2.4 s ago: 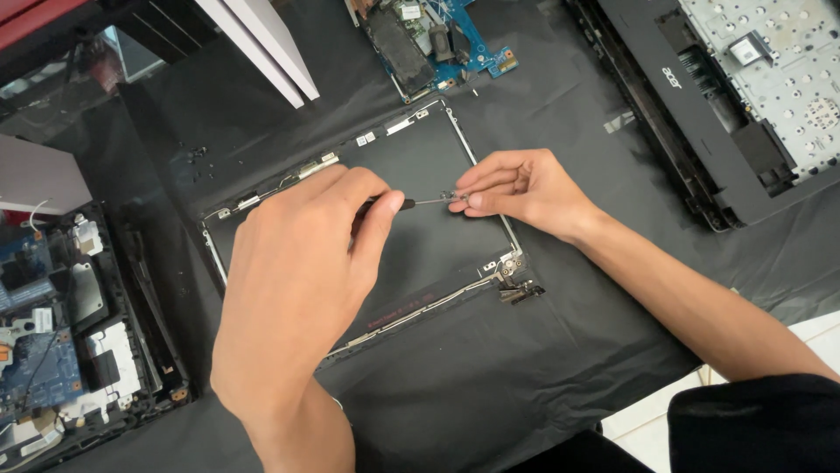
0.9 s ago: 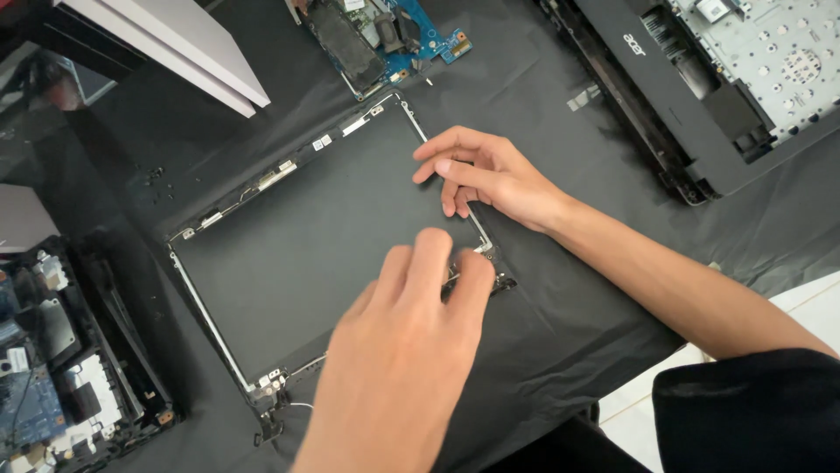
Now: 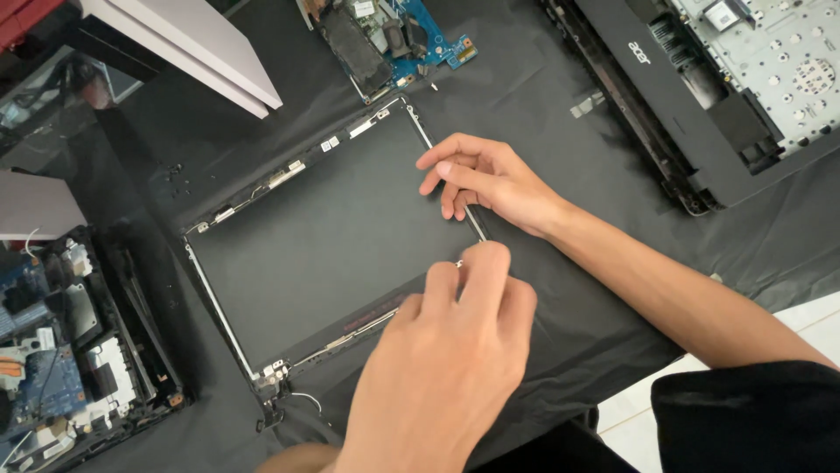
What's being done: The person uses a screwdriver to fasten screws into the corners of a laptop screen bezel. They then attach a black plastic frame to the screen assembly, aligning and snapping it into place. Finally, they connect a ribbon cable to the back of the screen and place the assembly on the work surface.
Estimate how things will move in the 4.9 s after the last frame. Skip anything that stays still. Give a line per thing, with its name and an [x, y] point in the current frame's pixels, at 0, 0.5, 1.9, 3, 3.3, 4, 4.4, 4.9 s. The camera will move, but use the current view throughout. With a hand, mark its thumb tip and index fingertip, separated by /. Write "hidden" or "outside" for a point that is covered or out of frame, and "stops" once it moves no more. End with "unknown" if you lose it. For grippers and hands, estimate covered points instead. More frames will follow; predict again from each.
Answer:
blue and black screwdriver: hidden hidden [124, 275] [24, 278] outside [27, 207] [30, 206] outside
left hand: [497, 288]/[475, 305] [478, 300]/[465, 306] [104, 287]/[81, 283] [14, 287]/outside outside outside/[1, 211] outside outside
right hand: [442, 167]/[423, 167] [441, 172]/[422, 171] [422, 273]/[400, 241] [418, 395]/[357, 304] [424, 266]/[417, 261] [434, 219]/[425, 215] stops

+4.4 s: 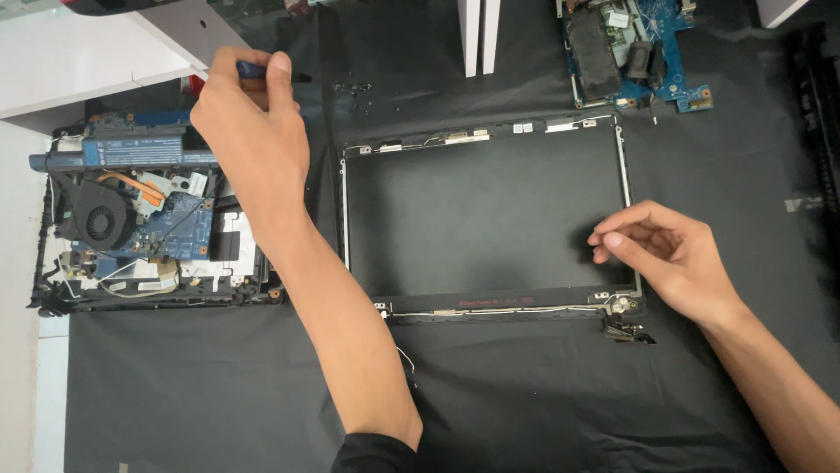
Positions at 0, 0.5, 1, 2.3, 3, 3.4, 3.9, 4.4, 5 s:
blue and black screwdriver: [297, 78] [294, 78] [553, 172] [229, 162] [480, 180] [566, 187] [594, 192] [594, 191] [571, 191]
left hand: [279, 56]/[274, 71] [269, 42]/[259, 66] [537, 138]/[524, 129] [201, 146]/[201, 152] [467, 156]/[459, 143] [563, 178]/[550, 166] [586, 182]/[575, 170] [585, 183]/[574, 171] [549, 174]/[548, 169]
right hand: [610, 241]/[601, 232] [611, 243]/[602, 233] [610, 258]/[600, 213] [384, 111]/[385, 107] [567, 231]/[549, 188] [598, 251]/[582, 224] [598, 243]/[585, 229] [601, 241]/[590, 231] [604, 247]/[594, 240]

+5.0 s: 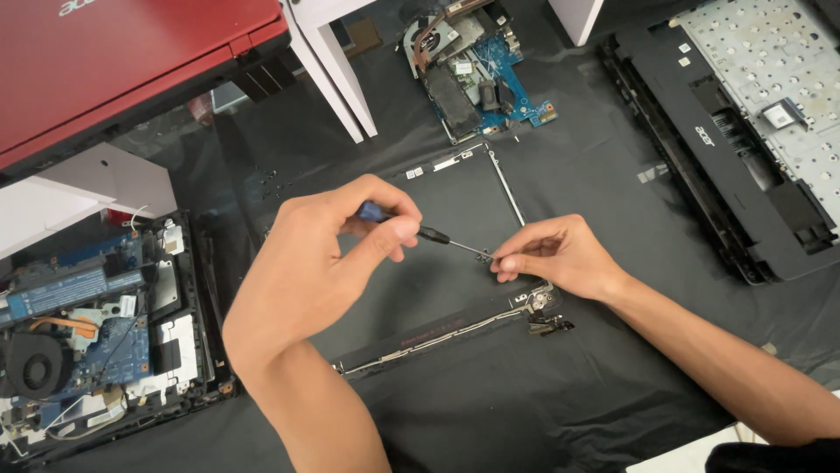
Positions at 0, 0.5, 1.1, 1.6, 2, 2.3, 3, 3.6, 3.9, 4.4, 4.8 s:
blue and black screwdriver: [428, 233] [433, 235] [443, 234] [523, 271] [569, 281] hidden hidden hidden hidden hidden hidden
left hand: [404, 225]/[405, 219] [419, 225]/[413, 223] [428, 225]/[424, 214] [549, 281]/[531, 266] [593, 297]/[563, 286] [596, 323]/[580, 308] [591, 329]/[616, 282] [592, 335]/[625, 278] [583, 327]/[603, 262] [614, 300]/[579, 289] [576, 311]/[590, 258]
right hand: [507, 261]/[498, 257] [506, 270]/[498, 263] [523, 250]/[498, 255] [560, 196]/[514, 232] [563, 193]/[522, 228] stops

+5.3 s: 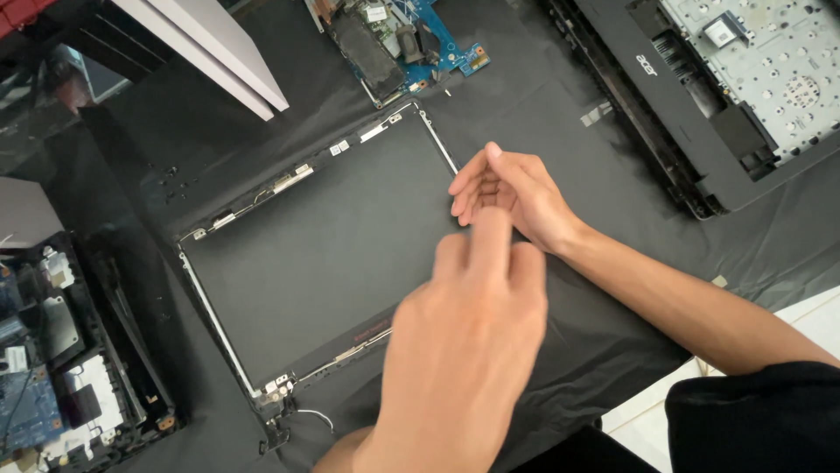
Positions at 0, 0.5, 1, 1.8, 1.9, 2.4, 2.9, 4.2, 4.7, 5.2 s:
blue and black screwdriver: hidden hidden hidden hidden [126, 367] outside [141, 410] stops
black plastic Acer bezel frame: [743, 37] [743, 37] [743, 37] [743, 37] [743, 37] [743, 37] [743, 37] [743, 37] outside outside
left hand: [500, 292]/[492, 284] [522, 276]/[514, 264] [516, 292]/[506, 276] [332, 307]/[326, 293] [175, 345]/[173, 335] outside [200, 444]/[195, 425] [273, 348]/[238, 308] [271, 242]/[247, 192] [244, 203]/[220, 161]
right hand: [493, 144]/[460, 190] [500, 135]/[461, 188] [508, 130]/[465, 181] [477, 148]/[448, 187] [460, 160]/[444, 194] [433, 200]/[428, 208] [422, 216]/[411, 200] [536, 84]/[565, 25] [585, 50]/[623, 20] [544, 68]/[583, 22]

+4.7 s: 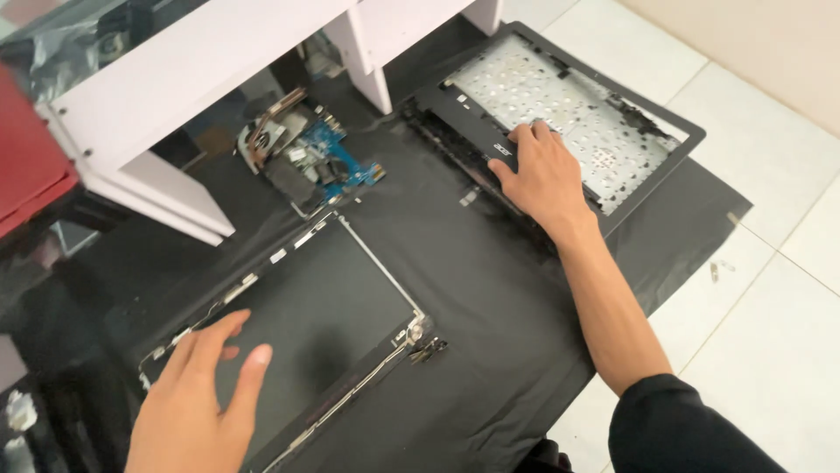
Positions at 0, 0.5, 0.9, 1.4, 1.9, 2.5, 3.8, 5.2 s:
black plastic Acer bezel frame: [567, 121] [521, 122] [469, 229] [342, 338] [225, 378] [245, 371] [274, 363] [275, 359]
left hand: [262, 355]/[241, 316] [239, 325]/[218, 294] [207, 325]/[205, 295] [178, 371]/[175, 328] [64, 419]/[70, 389] [105, 401]/[112, 387] [175, 421]/[149, 407] [140, 374]/[136, 379]
right hand: [495, 165]/[516, 143] [457, 191]/[477, 159] [483, 312]/[495, 263] [451, 427]/[429, 371] [378, 286]/[365, 232] [394, 287]/[378, 248] [411, 296]/[394, 253] [395, 291]/[388, 265]

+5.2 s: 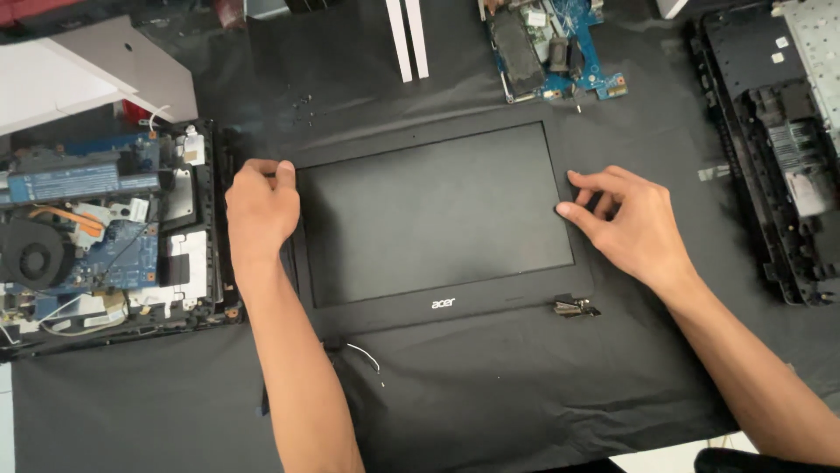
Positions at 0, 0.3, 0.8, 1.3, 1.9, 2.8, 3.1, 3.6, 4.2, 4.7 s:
laptop screen assembly with hinges: [432, 217] [431, 215] [435, 237] [437, 231] [418, 258] [321, 328] [328, 324] [321, 331] [316, 352] [334, 358]
black plastic Acer bezel frame: [432, 215] [433, 213] [440, 227] [455, 213] [451, 230] [399, 258] [401, 257] [396, 260] [396, 269] [406, 273]
left hand: [284, 165]/[275, 169] [275, 162]/[275, 166] [247, 177]/[251, 171] [188, 200]/[184, 181] [230, 234]/[180, 201] [184, 237]/[148, 196] [164, 228]/[159, 195] [147, 228]/[155, 205] [173, 225]/[170, 205] [251, 226]/[242, 209]
right hand: [564, 209]/[569, 176] [568, 207]/[574, 173] [599, 167]/[589, 157] [717, 130]/[703, 153] [653, 130]/[706, 57] [508, 173]/[520, 129] [513, 165]/[522, 126] [526, 146]/[529, 127] [519, 156]/[534, 144] [517, 159]/[533, 146]

